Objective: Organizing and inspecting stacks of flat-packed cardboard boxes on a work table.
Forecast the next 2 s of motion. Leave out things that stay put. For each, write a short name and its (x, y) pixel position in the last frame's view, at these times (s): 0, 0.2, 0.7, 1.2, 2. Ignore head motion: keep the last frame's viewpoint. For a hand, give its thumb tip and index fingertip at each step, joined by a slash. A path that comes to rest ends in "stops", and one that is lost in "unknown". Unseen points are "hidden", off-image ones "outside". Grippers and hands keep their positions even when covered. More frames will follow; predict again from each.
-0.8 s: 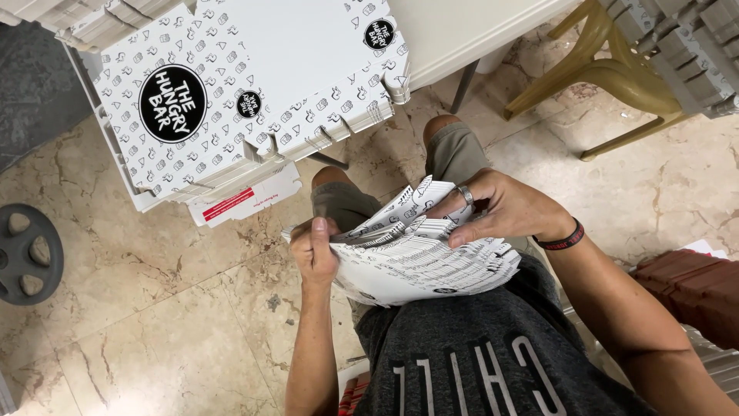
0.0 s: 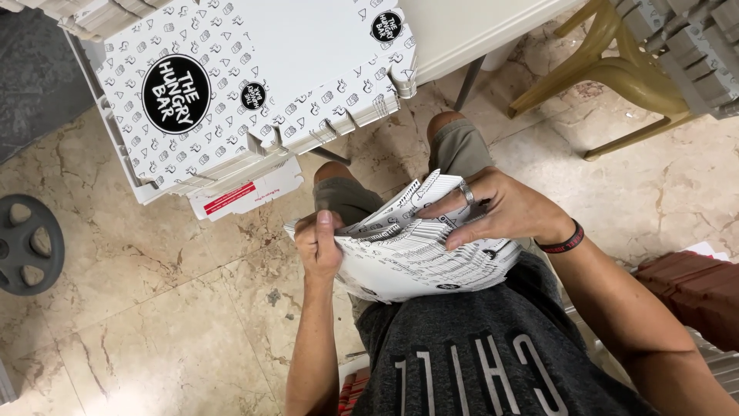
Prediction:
stack of flat white printed pizza boxes: (406, 245) (406, 246) (390, 240) (403, 185) (403, 185)
small bunch of flat white printed pizza boxes: hidden hidden hidden (397, 240) outside
left hand: (322, 214)/(343, 238) (322, 212)/(344, 238) (410, 157)/(405, 175) (364, 242)/(340, 238) outside/(341, 12)
right hand: (445, 249)/(423, 217) (444, 237)/(424, 206) (456, 203)/(465, 184) (505, 207)/(486, 194) outside

